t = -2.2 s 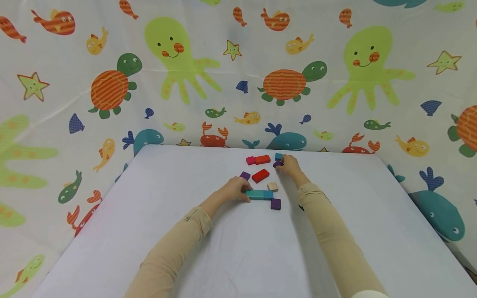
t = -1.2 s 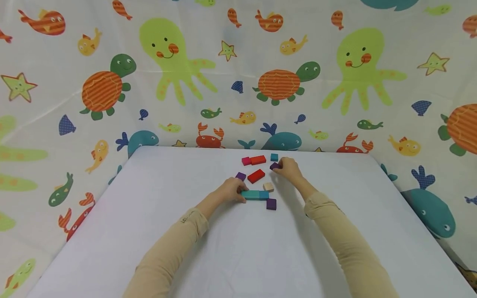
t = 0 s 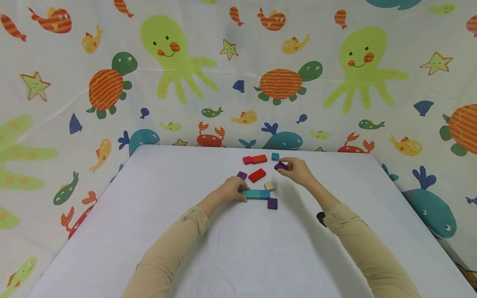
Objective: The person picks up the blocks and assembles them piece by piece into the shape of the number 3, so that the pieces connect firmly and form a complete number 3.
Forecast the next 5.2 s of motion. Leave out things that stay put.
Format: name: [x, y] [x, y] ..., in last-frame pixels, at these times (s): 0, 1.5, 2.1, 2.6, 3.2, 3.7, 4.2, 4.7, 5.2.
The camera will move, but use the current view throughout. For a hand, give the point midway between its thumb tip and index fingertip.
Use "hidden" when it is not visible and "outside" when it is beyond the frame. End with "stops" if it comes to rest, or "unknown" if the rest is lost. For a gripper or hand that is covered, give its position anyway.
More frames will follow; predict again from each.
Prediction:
purple square block: [280, 166] [276, 194] [275, 212] [274, 217] [276, 218] [274, 213] stops
right hand: [275, 166] [274, 196] [272, 214] [270, 218] [274, 221] [271, 217] stops

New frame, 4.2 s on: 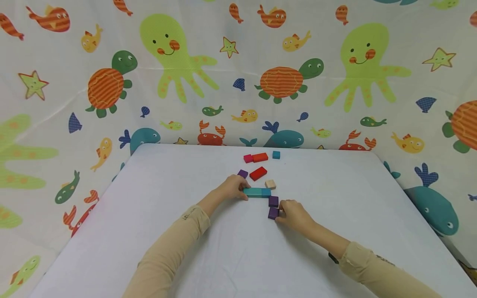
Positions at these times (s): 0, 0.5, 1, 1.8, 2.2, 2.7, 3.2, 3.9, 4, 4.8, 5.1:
right hand: [274, 218] [272, 216] [272, 216] [272, 216] [273, 216] [272, 216] [272, 216] [275, 213] [276, 213] [275, 205] [274, 202]

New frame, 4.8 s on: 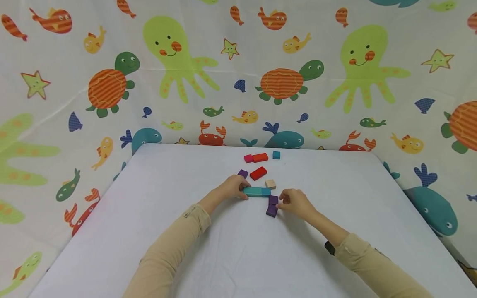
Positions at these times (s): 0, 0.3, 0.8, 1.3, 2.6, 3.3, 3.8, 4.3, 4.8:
left hand: [247, 192] [246, 193] [246, 192] [247, 190] [231, 172] [229, 171] [233, 172] stops
right hand: [275, 205] [274, 202] [271, 197] [270, 186] [262, 173] [257, 170] stops

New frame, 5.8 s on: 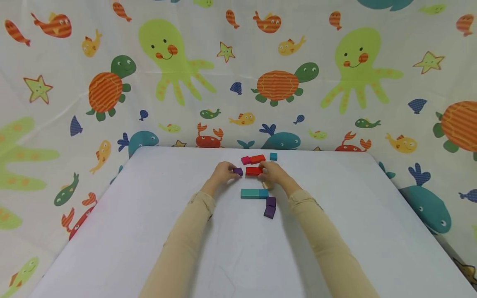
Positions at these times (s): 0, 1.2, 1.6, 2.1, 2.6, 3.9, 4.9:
purple square block: [238, 171] [240, 179] [241, 181] [236, 191] [236, 203] [231, 213] [232, 215]
red rectangular block: [254, 171] [262, 173] [263, 181] [263, 186] [263, 197] [253, 214] [253, 219]
left hand: [234, 173] [236, 181] [237, 184] [233, 194] [232, 206] [226, 218] [228, 218]
right hand: [254, 174] [262, 177] [262, 184] [263, 190] [263, 200] [254, 218] [253, 222]

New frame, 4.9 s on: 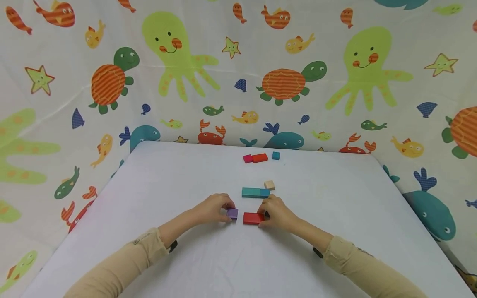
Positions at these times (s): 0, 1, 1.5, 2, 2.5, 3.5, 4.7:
left hand: [229, 217] [233, 219] [234, 218] [235, 217] stops

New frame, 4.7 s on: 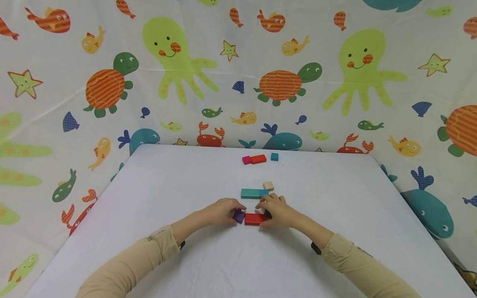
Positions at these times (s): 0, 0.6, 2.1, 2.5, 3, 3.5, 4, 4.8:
left hand: [237, 218] [235, 199] [244, 191] stops
right hand: [253, 219] [256, 206] [267, 187] [267, 185] [268, 179] [271, 170] [275, 162] [275, 155]

